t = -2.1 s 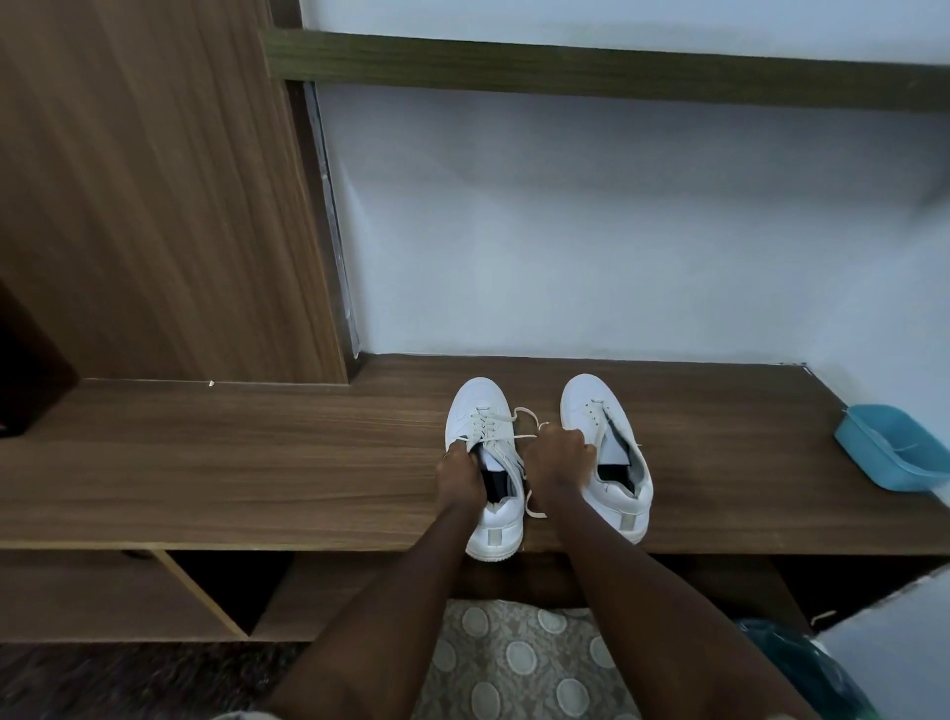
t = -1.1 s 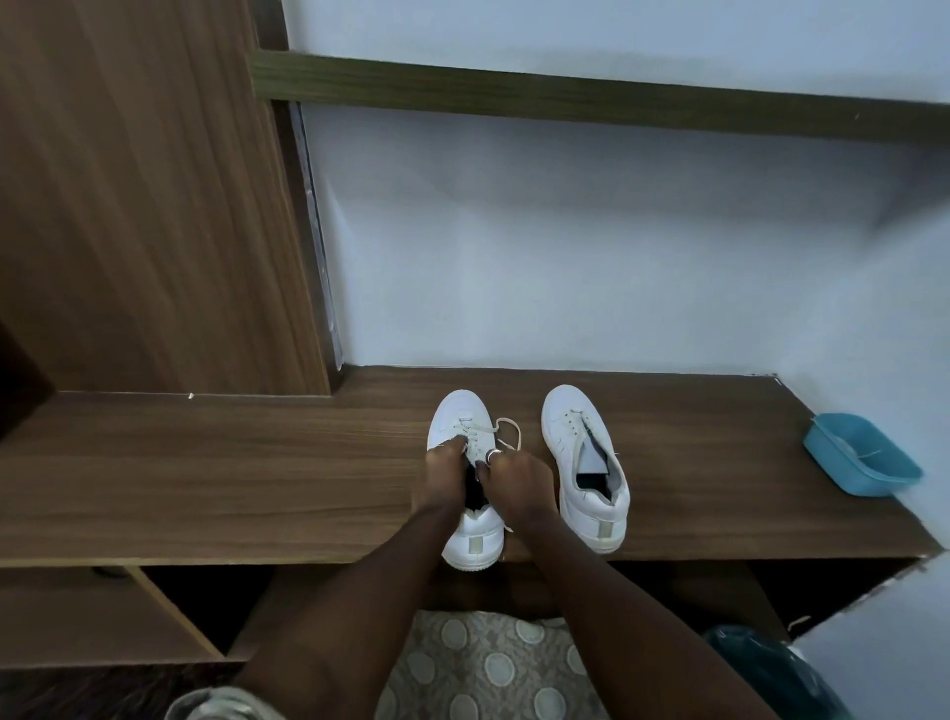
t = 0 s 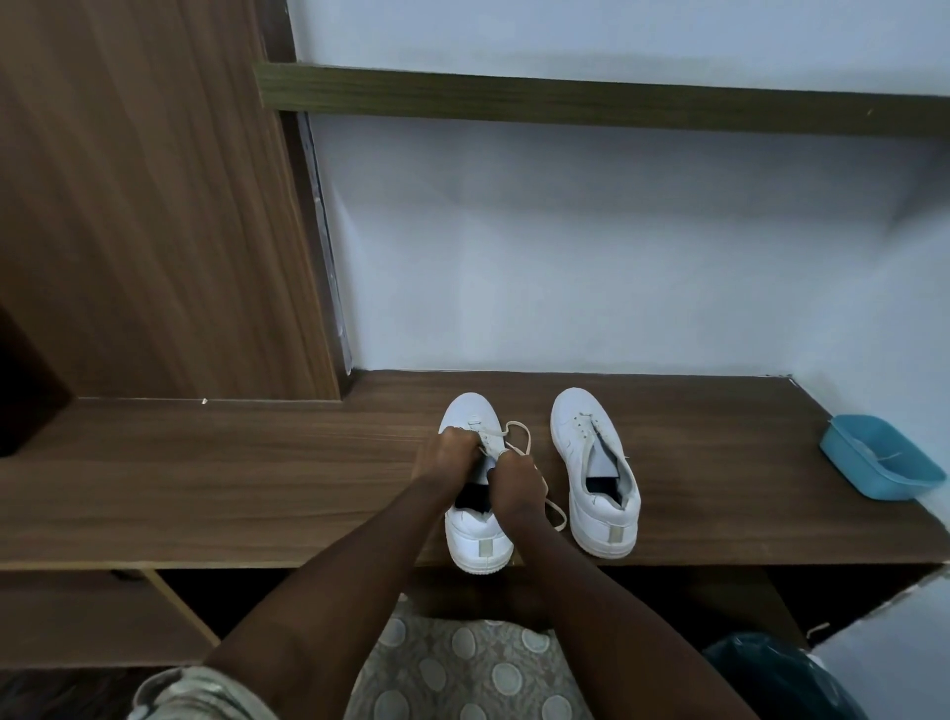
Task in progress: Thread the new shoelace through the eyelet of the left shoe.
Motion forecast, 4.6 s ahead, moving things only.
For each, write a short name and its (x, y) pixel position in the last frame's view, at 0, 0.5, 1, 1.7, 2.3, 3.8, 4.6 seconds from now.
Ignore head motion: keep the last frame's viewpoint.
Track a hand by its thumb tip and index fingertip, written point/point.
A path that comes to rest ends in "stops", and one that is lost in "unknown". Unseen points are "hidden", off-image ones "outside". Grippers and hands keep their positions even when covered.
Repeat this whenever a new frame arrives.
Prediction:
white shoelace: (500, 436) (500, 437) (487, 443) (482, 444) (487, 449) (481, 445) (476, 445)
left hand: (467, 443)/(469, 448) (468, 444)/(474, 428) (422, 449)/(429, 445) (420, 451)/(424, 452) (458, 489)/(456, 482) (457, 481)/(455, 477) (429, 462)/(426, 457)

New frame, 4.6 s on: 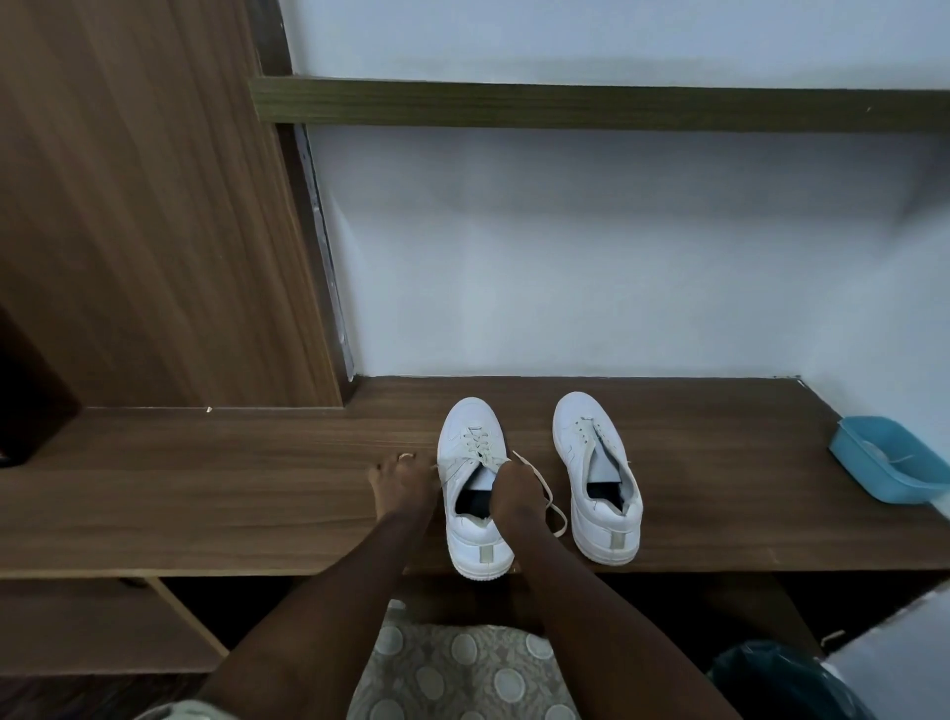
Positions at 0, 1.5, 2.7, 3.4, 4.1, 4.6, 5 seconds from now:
left hand: (429, 469)/(426, 464) (467, 443)/(469, 447) (451, 441)/(448, 442) (440, 444)/(445, 446) (426, 439)/(427, 443) (458, 489)/(461, 477) (438, 436)/(441, 435)

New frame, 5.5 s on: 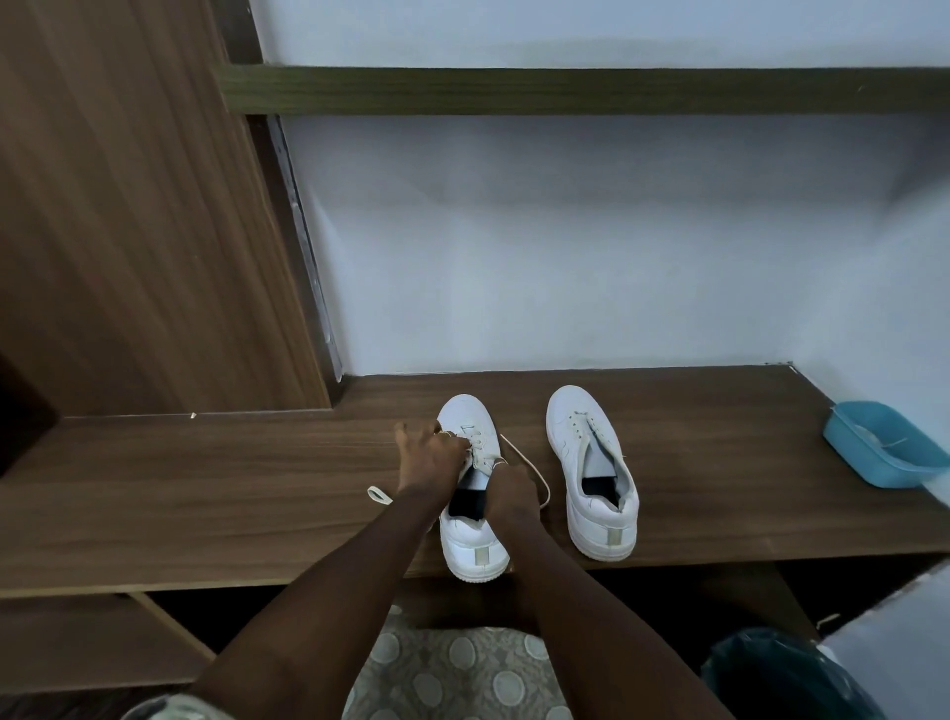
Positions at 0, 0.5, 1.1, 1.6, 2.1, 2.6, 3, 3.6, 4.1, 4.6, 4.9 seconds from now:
white shoelace: (475, 453) (458, 454) (474, 451) (457, 452) (474, 452) (452, 457) (471, 451) (451, 458) (473, 451) (451, 458) (455, 451)
left hand: (456, 448)/(460, 443) (413, 447)/(412, 453) (459, 442)/(452, 450) (414, 450)/(412, 453) (459, 444)/(455, 446) (403, 469)/(397, 467) (452, 448)/(462, 436) (410, 463)/(410, 469) (459, 439)/(462, 436) (420, 454)/(422, 461) (444, 448)/(439, 447)

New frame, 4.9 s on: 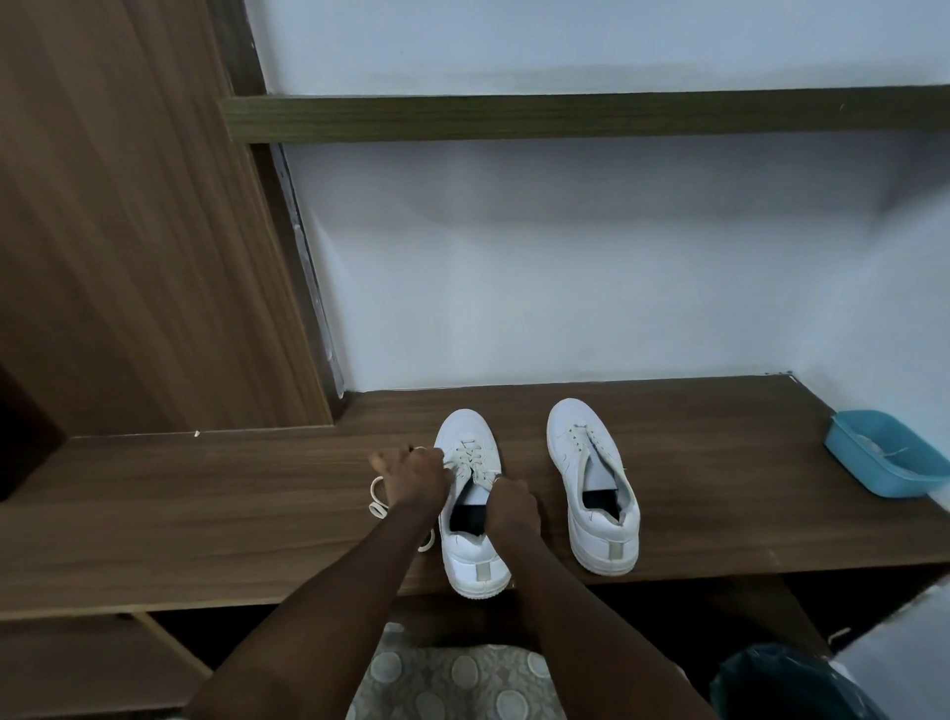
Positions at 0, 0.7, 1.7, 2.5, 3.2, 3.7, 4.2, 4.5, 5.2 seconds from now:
white shoelace: (456, 466) (457, 464) (393, 505) (401, 501) (400, 499) (403, 496) (421, 485) (458, 467) (465, 465)
left hand: (445, 463)/(439, 462) (428, 466)/(433, 469) (467, 486)/(457, 494) (452, 472)/(458, 484) (452, 485)/(463, 477) stops
right hand: (503, 493)/(500, 483) (501, 496)/(498, 486) (490, 491)/(488, 468) (478, 460)/(474, 463) (482, 464)/(479, 469) (475, 462)/(474, 445) (496, 462)/(497, 457) (483, 458)/(483, 442) (506, 459)/(506, 450)

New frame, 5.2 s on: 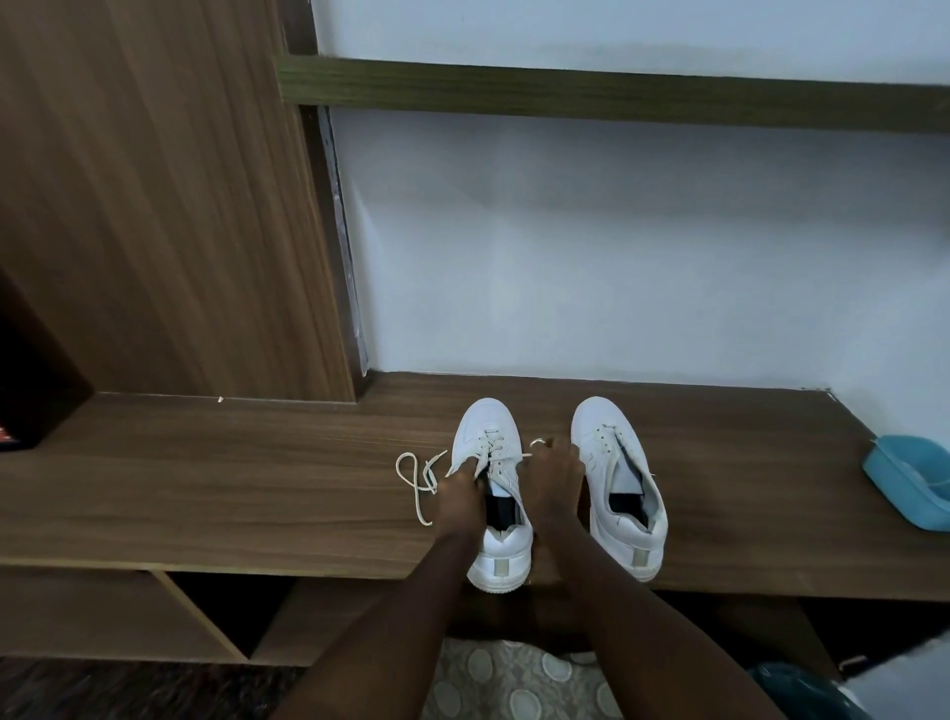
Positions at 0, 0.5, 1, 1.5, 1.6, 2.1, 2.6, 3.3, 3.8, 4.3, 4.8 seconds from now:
right hand: (532, 453)/(532, 445) (524, 456)/(522, 457) (519, 458)/(513, 450) (555, 459)/(546, 459) (564, 460)/(557, 462) (514, 450)/(513, 451) (537, 457)/(532, 450) (548, 460)/(544, 460) (554, 457)/(546, 457) (520, 452)/(518, 452) (545, 460)/(545, 465)

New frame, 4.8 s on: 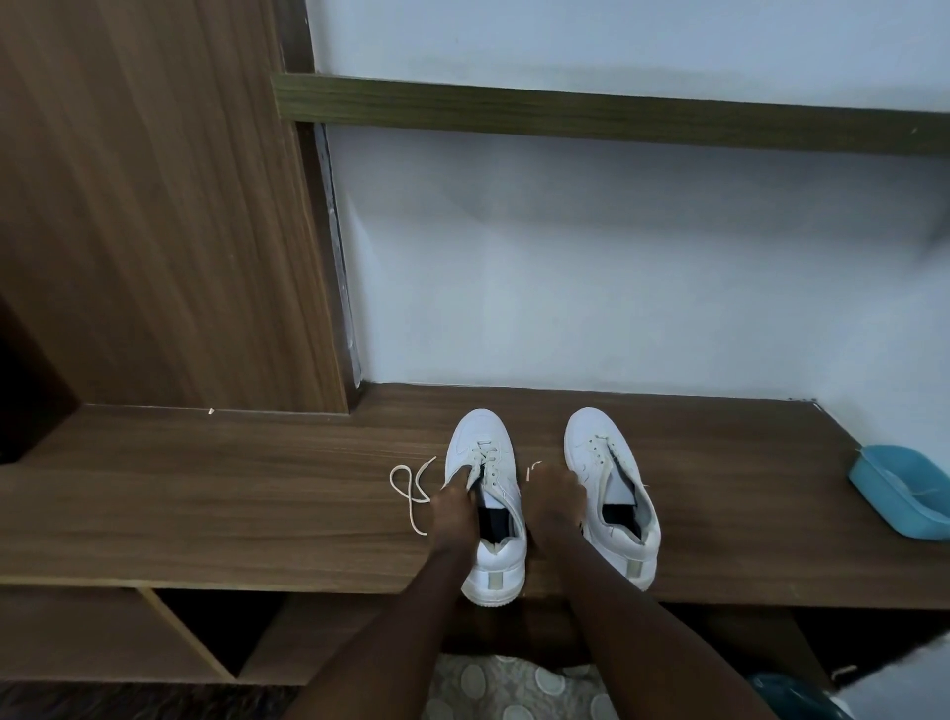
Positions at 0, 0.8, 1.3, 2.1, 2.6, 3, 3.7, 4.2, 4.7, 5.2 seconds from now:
right hand: (538, 471)/(538, 476) (495, 455)/(489, 460) (494, 454)/(488, 459) (494, 452)/(490, 454) (486, 452)/(489, 452) (529, 457)/(536, 462) (501, 459)/(507, 461) (503, 455)/(512, 448) (499, 458)/(505, 460) (534, 467)/(535, 468)

